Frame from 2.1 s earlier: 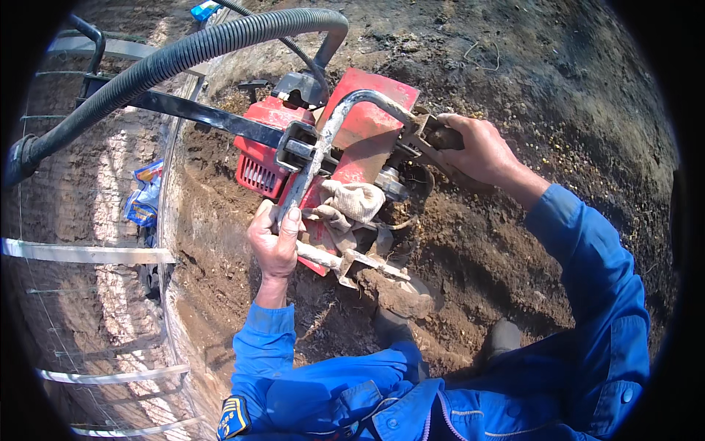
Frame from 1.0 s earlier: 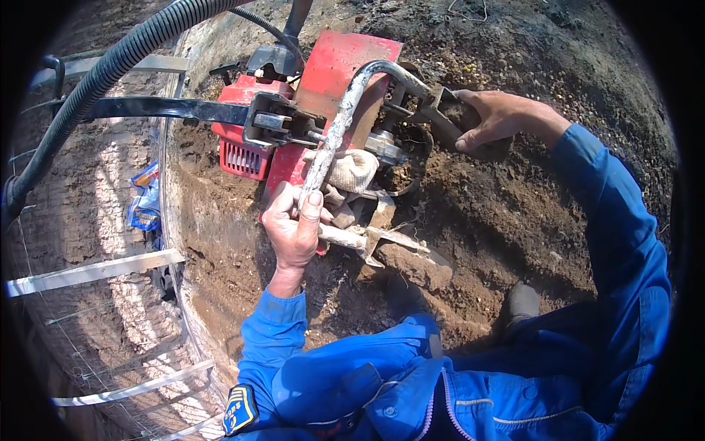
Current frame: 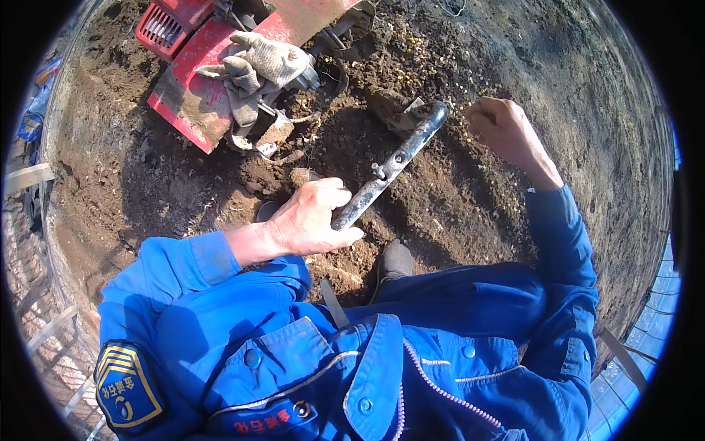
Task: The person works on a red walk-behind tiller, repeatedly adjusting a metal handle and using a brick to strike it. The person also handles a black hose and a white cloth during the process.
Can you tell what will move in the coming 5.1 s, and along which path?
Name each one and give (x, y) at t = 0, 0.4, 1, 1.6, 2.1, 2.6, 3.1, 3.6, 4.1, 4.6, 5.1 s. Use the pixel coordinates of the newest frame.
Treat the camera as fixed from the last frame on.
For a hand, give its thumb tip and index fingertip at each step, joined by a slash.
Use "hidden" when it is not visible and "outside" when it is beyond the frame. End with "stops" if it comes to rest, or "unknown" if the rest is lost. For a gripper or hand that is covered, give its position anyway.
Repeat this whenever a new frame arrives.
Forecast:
U-shaped metal handle with two muddy wheels: (394, 164) (423, 206) (427, 204) (415, 204) (418, 205) (416, 201) (399, 187) (341, 117) (305, 104) (282, 49) (257, 5)
left hand: (355, 233)/(334, 219) (381, 265)/(367, 238) (333, 138)/(382, 165) (368, 192)/(388, 187) (400, 238)/(410, 213) (411, 227)/(412, 210) (394, 211)/(394, 197) (333, 160)/(328, 147) (285, 187)/(282, 174) (264, 166)/(262, 153) (227, 126)/(228, 123)
right hand: (475, 118)/(472, 119) (446, 194)/(440, 211) (415, 206)/(406, 217) (435, 191)/(400, 212) (414, 207)/(406, 229) (412, 213)/(424, 217) (416, 210)/(428, 202) (420, 118)/(431, 107) (379, 109)/(381, 79) (399, 56)/(402, 30) (389, 22)/outside

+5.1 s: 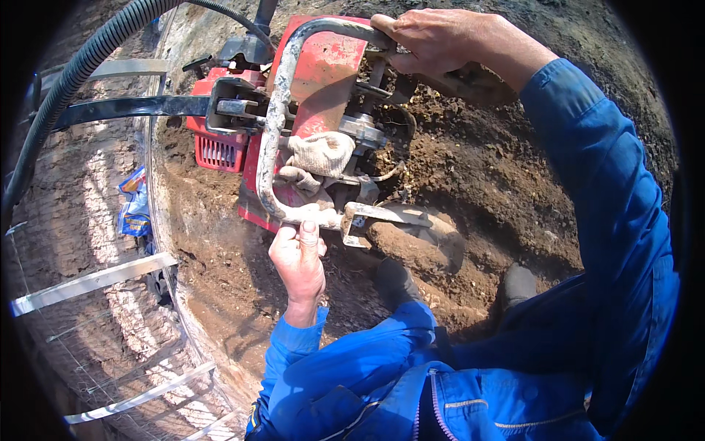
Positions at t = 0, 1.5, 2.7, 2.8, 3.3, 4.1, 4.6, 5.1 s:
U-shaped metal handle with two muddy wheels: (277, 112) (267, 103) (289, 91) (290, 91) (327, 84) (348, 82) (356, 86) (327, 89)
left hand: (310, 220)/(312, 214) (309, 207)/(285, 188) (279, 170)/(285, 172) (278, 170)/(285, 172) (292, 173)/(298, 166) (302, 176)/(301, 152) (305, 182)/(303, 161) (290, 187)/(293, 178)
right hand: (399, 59)/(377, 20) (378, 42)/(371, 17) (399, 10)/(410, 25) (398, 10)/(411, 25) (431, 24)/(432, 38) (436, 75)/(442, 74) (467, 65)/(462, 74) (458, 62)/(450, 72)

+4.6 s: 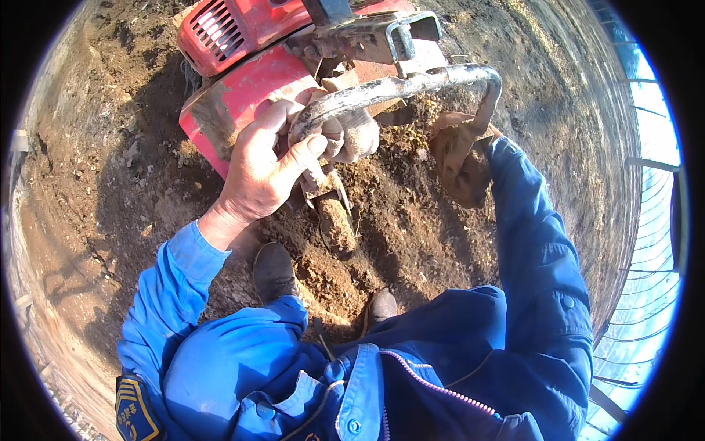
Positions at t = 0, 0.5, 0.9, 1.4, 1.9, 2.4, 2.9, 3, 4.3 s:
U-shaped metal handle with two muddy wheels: (391, 88) (365, 67) (357, 62) (361, 57) (365, 65) (362, 49) (365, 51) (365, 49) (346, 49)
left hand: (320, 139)/(320, 114) (300, 132)/(298, 123) (298, 132)/(295, 123) (298, 138)/(298, 126) (288, 149)/(284, 133) (265, 151)/(266, 129) (271, 145)/(269, 124) (268, 143)/(266, 124) (269, 119)/(266, 122)
right hand: (457, 136)/(442, 135) (446, 126)/(428, 124) (464, 112)/(438, 110) (478, 114)/(447, 107) (485, 117)/(456, 107) (485, 111)/(461, 99) (479, 106)/(458, 98) (477, 104)/(458, 96) (430, 61)/(436, 70)

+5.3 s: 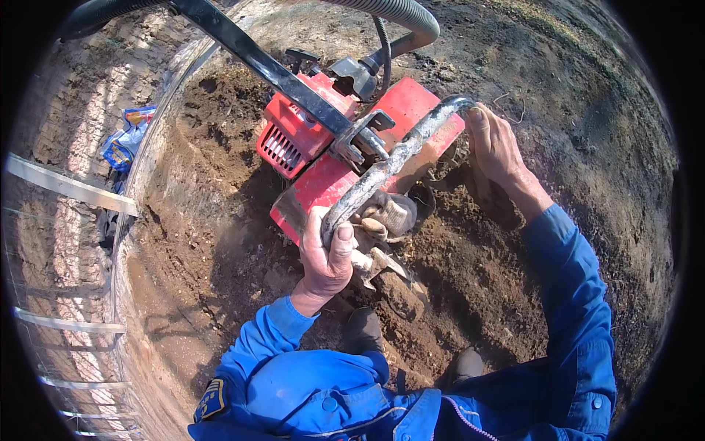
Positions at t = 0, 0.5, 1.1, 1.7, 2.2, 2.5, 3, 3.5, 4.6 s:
U-shaped metal handle with two muddy wheels: (390, 164) (389, 161) (388, 165) (369, 146) (364, 141) (373, 142) (366, 145) stops
left hand: (348, 226)/(345, 221) (338, 227)/(342, 225) (356, 206)/(358, 172) (324, 192)/(317, 210) (320, 192)/(324, 181) (319, 198)/(320, 162) (321, 189)/(311, 171) (318, 198)/(308, 179) (305, 197)/(329, 205)
right hand: (474, 106)/(473, 121) (461, 109)/(458, 111) (449, 122)/(454, 126) (424, 101)/(429, 99) (419, 101)/(424, 98) (429, 108)/(435, 105) (358, 157)/(350, 150) (354, 160)/(345, 157) (356, 157)/(344, 152)

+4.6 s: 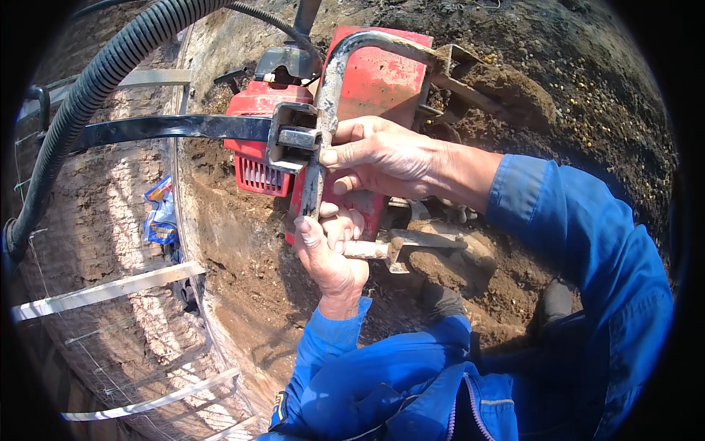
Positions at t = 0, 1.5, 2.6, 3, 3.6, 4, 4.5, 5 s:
U-shaped metal handle with two muddy wheels: (324, 132) (435, 187) (527, 251) (533, 251) (526, 250) (520, 235) (522, 246) (506, 239)
left hand: (293, 222)/(328, 210) (432, 255)/(431, 239) (526, 299)/(512, 271) (535, 298)/(518, 271) (532, 293)/(519, 261) (531, 279)/(518, 249) (512, 243)/(531, 250) (496, 232)/(513, 262)
right hand: (318, 156)/(307, 155) (461, 195)/(468, 219) (522, 258)/(530, 257) (530, 255)/(547, 252) (523, 256)/(533, 255) (515, 242)/(528, 243) (516, 261)/(531, 249) (499, 199)/(513, 193)

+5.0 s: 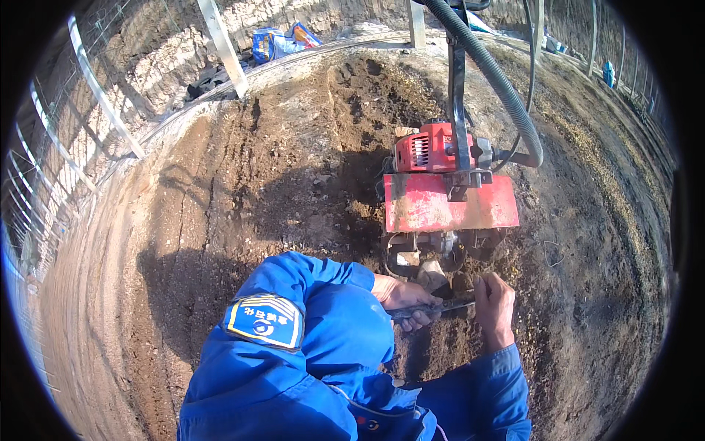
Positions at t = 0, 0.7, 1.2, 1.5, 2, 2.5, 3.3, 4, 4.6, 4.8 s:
U-shaped metal handle with two muddy wheels: (443, 308) (343, 290) (253, 268) (159, 226) (85, 217) (91, 229) (139, 192) (149, 197) stops
broken red brick: hidden hidden hidden hidden (146, 183) (146, 183) (149, 187) (158, 175) (151, 166) (137, 158)
left hand: (442, 301)/(434, 320) (345, 285)/(330, 306) (255, 265)/(244, 281) (157, 222)/(154, 239) (85, 219)/(86, 213) (91, 231)/(93, 225) (137, 192)/(142, 191) (148, 196)/(152, 198) (153, 196)/(146, 195) (155, 196)/(147, 196)
right hand: (476, 278)/(479, 286) (439, 274)/(444, 279) (391, 303)/(394, 311) (358, 301)/(362, 316) (271, 247)/(281, 252) (204, 141)/(212, 139) (144, 184)/(147, 180) (155, 168)/(162, 165) (148, 166)/(154, 158) (137, 163)/(139, 154)

